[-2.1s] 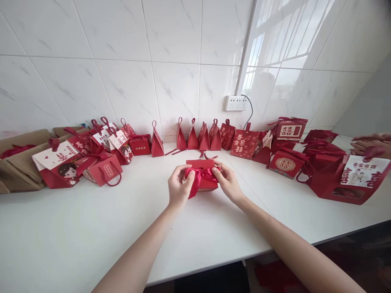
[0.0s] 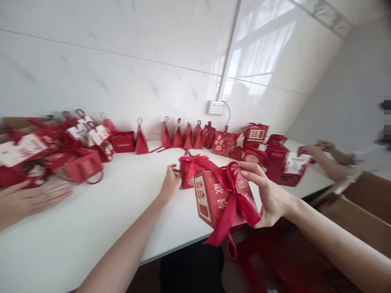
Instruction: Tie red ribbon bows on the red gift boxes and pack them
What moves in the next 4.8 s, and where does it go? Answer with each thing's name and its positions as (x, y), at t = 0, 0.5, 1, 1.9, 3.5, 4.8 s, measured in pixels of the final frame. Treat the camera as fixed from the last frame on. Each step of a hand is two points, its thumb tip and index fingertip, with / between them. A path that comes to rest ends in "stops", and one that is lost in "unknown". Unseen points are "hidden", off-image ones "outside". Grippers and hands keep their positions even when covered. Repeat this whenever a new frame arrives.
red bow box with round gold emblem: (194, 169) (194, 169) (194, 169) (194, 169) (194, 169) (176, 172)
red bow box with cream double-happiness label: (224, 198) (271, 211) (259, 177) (337, 136) hidden hidden
right hand: (240, 218)/(241, 173) (302, 229)/(273, 187) (307, 223)/(320, 146) (332, 145)/(371, 115) (233, 194)/(240, 191) (188, 160)/(178, 160)

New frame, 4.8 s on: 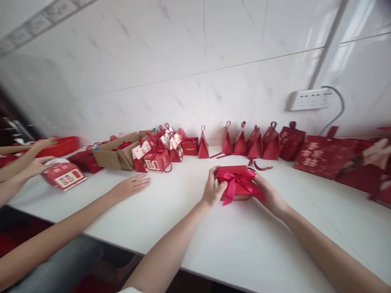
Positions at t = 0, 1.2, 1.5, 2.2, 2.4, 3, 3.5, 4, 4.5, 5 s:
red bow box with round gold emblem: (236, 183) (237, 186) (237, 185) (238, 184) (237, 184) (237, 184) (237, 183) (238, 176) (271, 167) (240, 175)
left hand: (228, 182)/(220, 168) (223, 174)/(219, 180) (220, 175)/(220, 180) (220, 175)/(219, 181) (220, 175)/(220, 180) (221, 175)/(220, 181) (220, 174)/(220, 180) (210, 170)/(215, 172) (217, 172)/(220, 173) (214, 171)/(221, 173)
right hand: (253, 173)/(239, 170) (246, 177)/(253, 186) (248, 175)/(254, 184) (253, 173)/(257, 182) (251, 173)/(257, 182) (252, 173)/(257, 182) (242, 190)/(248, 166) (246, 178)/(248, 164) (275, 165)/(251, 164) (240, 193)/(259, 163)

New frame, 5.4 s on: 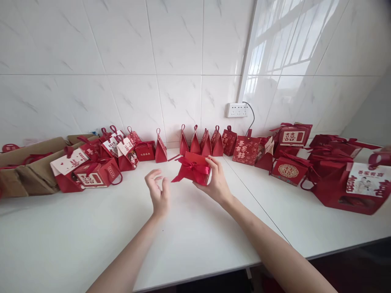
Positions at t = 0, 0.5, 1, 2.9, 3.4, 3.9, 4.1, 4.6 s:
red bow box with round gold emblem: (195, 168) (192, 169) (192, 169) (193, 177) (191, 177) (192, 177) (199, 172) (194, 174)
left hand: (165, 177)/(163, 173) (229, 220)/(240, 209) (303, 281)/(298, 256) unknown
right hand: (195, 181)/(204, 159) (193, 179)/(196, 160) (193, 180)/(196, 161) (190, 186)/(196, 167) (188, 187)/(198, 166) (192, 194)/(202, 162) (197, 188)/(212, 158) (196, 188)/(208, 161)

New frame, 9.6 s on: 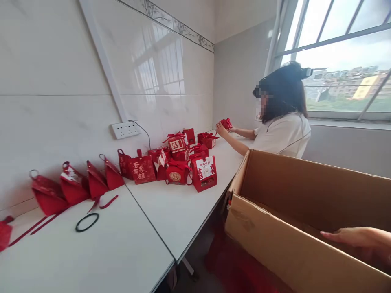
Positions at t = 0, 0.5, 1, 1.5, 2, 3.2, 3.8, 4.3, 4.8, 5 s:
red floral gift bag with gold characters: (142, 169) (142, 169) (142, 169) (135, 181) outside outside outside outside outside outside

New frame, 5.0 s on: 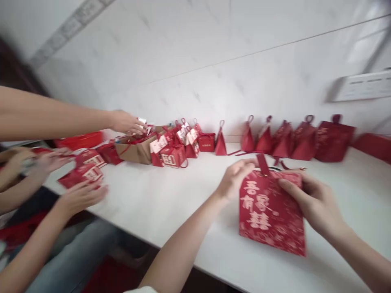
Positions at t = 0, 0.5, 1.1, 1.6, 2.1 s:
red floral gift bag with gold characters: (272, 210) (288, 185) (293, 178) (292, 180) (270, 195)
left hand: (257, 166)/(262, 167) (258, 164)/(271, 169) (267, 175)/(284, 181) (269, 174)/(272, 173) (270, 177)/(264, 171)
right hand: (279, 178)/(277, 180) (298, 166)/(290, 175) (327, 156)/(307, 162) (325, 155)/(318, 163) (278, 175)/(279, 182)

